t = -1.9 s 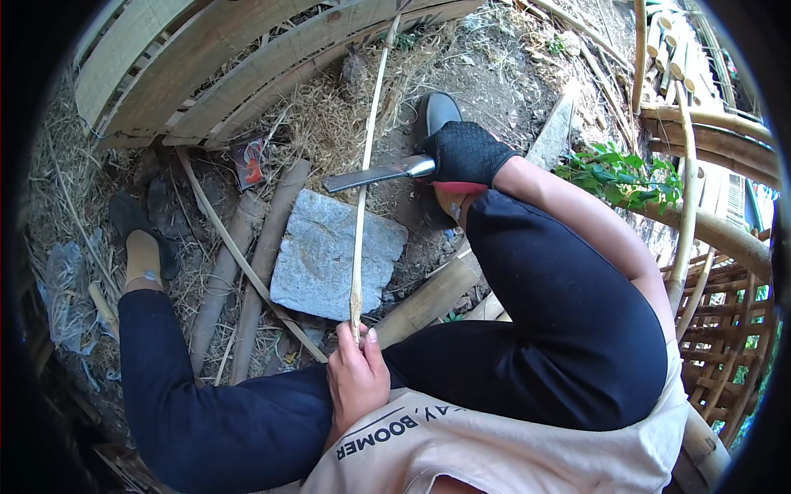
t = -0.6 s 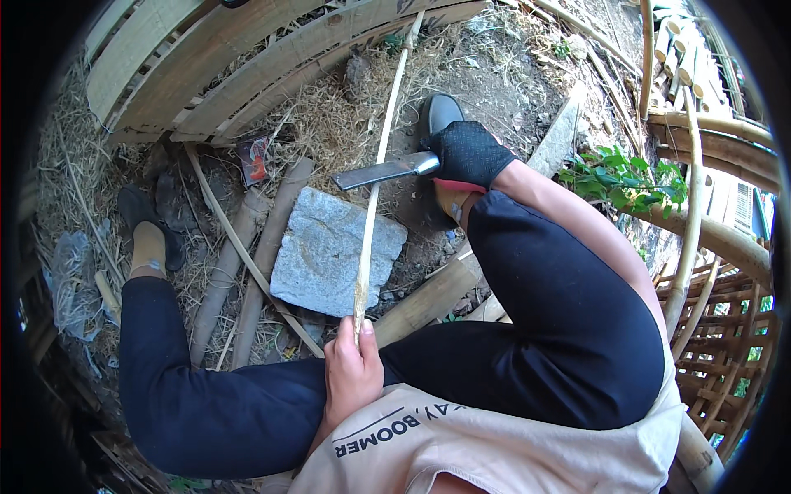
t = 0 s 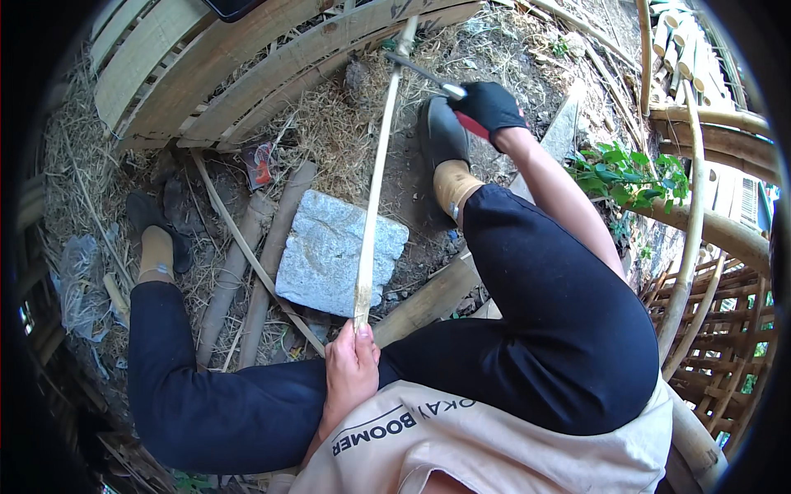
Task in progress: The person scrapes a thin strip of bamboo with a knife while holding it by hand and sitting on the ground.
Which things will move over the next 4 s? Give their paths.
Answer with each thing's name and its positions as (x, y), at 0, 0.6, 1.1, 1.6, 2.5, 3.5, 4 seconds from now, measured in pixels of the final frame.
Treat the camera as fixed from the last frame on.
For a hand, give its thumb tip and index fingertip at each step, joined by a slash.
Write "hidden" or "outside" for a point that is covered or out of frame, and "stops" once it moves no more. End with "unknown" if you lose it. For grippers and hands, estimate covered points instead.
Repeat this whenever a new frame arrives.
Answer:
thin bamboo strip: (372, 210) (376, 210) (372, 205) (369, 208) (378, 209) (382, 200) (388, 199)
knife with metal handle: (435, 79) (406, 169) (427, 138) (399, 141) (401, 160) (416, 113) (418, 92)
right hand: (459, 108)/(459, 102) (437, 161)/(433, 156) (459, 132)/(455, 124) (433, 135)/(429, 129) (445, 136)/(439, 130) (458, 112)/(456, 107) (461, 94)/(461, 89)

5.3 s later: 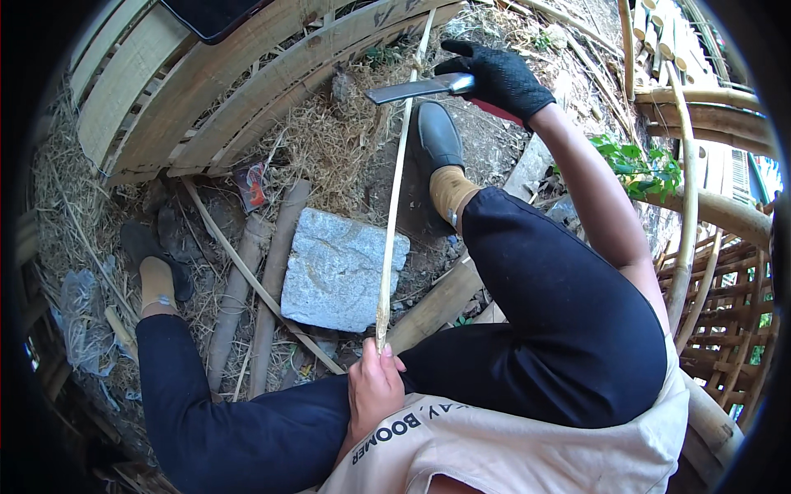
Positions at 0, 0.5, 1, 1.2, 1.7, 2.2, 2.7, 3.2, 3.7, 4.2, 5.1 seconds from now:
knife with metal handle: (433, 86) (390, 61) (403, 47) (428, 33) (495, 37) (412, 44) (441, 35) (474, 54) (502, 61) (516, 73) (498, 129)
right hand: (455, 87)/(440, 68) (422, 71)/(407, 44) (417, 66)/(412, 42) (426, 73)/(428, 51) (476, 68)/(479, 51) (414, 76)/(419, 50) (422, 70)/(431, 61) (445, 77)/(440, 69) (473, 66)/(466, 60) (486, 80)/(487, 88) (483, 135)/(494, 136)

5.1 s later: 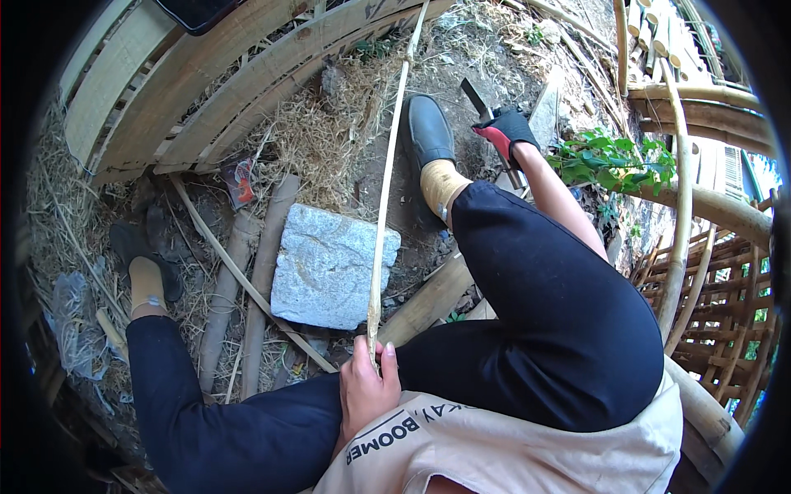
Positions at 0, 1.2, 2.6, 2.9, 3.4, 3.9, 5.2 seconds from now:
thin bamboo strip: (383, 210) (389, 212) (357, 211) (370, 207) (364, 210) (370, 221) (344, 278)
knife with metal handle: (489, 123) hidden (502, 129) (502, 129) (506, 128) (626, 113) (343, 338)
left hand: (390, 347)/(380, 352) (380, 346)/(383, 358) (368, 341)/(372, 350) (373, 341)/(376, 350) (369, 340)/(372, 349) (371, 331)/(376, 341) (353, 341)/(349, 345)
right hand: (474, 129)/(485, 130) (437, 61)/(423, 77) (559, 123)/(526, 106) (549, 168)/(569, 151) (510, 158)/(525, 157) (563, 133)/(547, 135) (407, 275)/(419, 245)

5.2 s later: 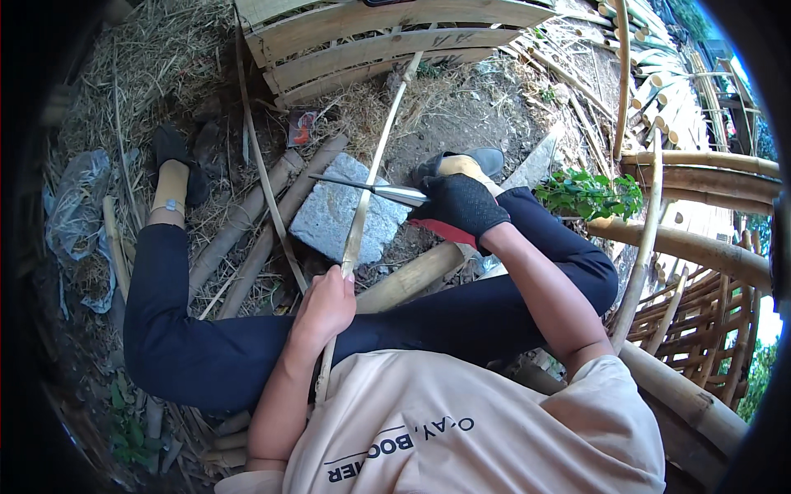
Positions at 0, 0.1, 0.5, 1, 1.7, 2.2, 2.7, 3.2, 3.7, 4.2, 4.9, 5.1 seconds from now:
thin bamboo strip: (360, 217) (353, 221) (356, 217) (347, 212) (341, 222) (344, 223) (337, 239) (338, 243) (329, 252) stops
knife with metal handle: (381, 190) (366, 188) (372, 190) (376, 177) (371, 204) (365, 193) (350, 235) (394, 183) (342, 245) (383, 195) (385, 177) (341, 223)
left hand: (350, 274)/(343, 282) (349, 263)/(341, 269) (360, 238)/(360, 250) (354, 225)/(347, 241) (342, 242)/(335, 254) (341, 246)/(330, 255) (339, 257)/(336, 271) (333, 282)/(329, 284) (331, 273)/(326, 280) stops
right hand: (414, 217)/(427, 201) (393, 225)/(401, 204) (387, 222)/(394, 199) (392, 213)/(404, 207) (396, 216)/(398, 213) (382, 206)/(402, 195) (376, 247)/(391, 232) (418, 191)/(426, 185) (359, 253)/(372, 237) (412, 196)/(419, 191) (411, 179)/(418, 173) (367, 226)/(374, 211)

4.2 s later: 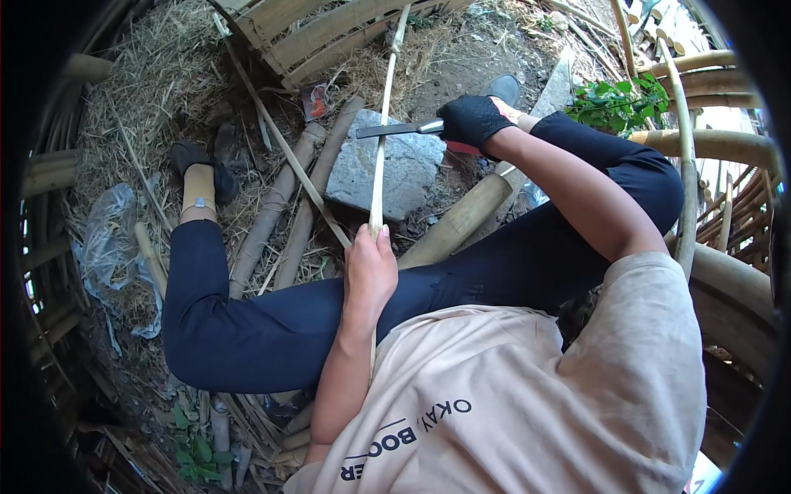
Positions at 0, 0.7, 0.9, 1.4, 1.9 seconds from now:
knife with metal handle: (414, 127) (412, 108) (380, 158) (400, 126) (413, 104)
right hand: (445, 135)/(452, 132) (440, 119)/(446, 114) (407, 172)/(411, 158) (421, 140)/(426, 131) (439, 115)/(441, 111)

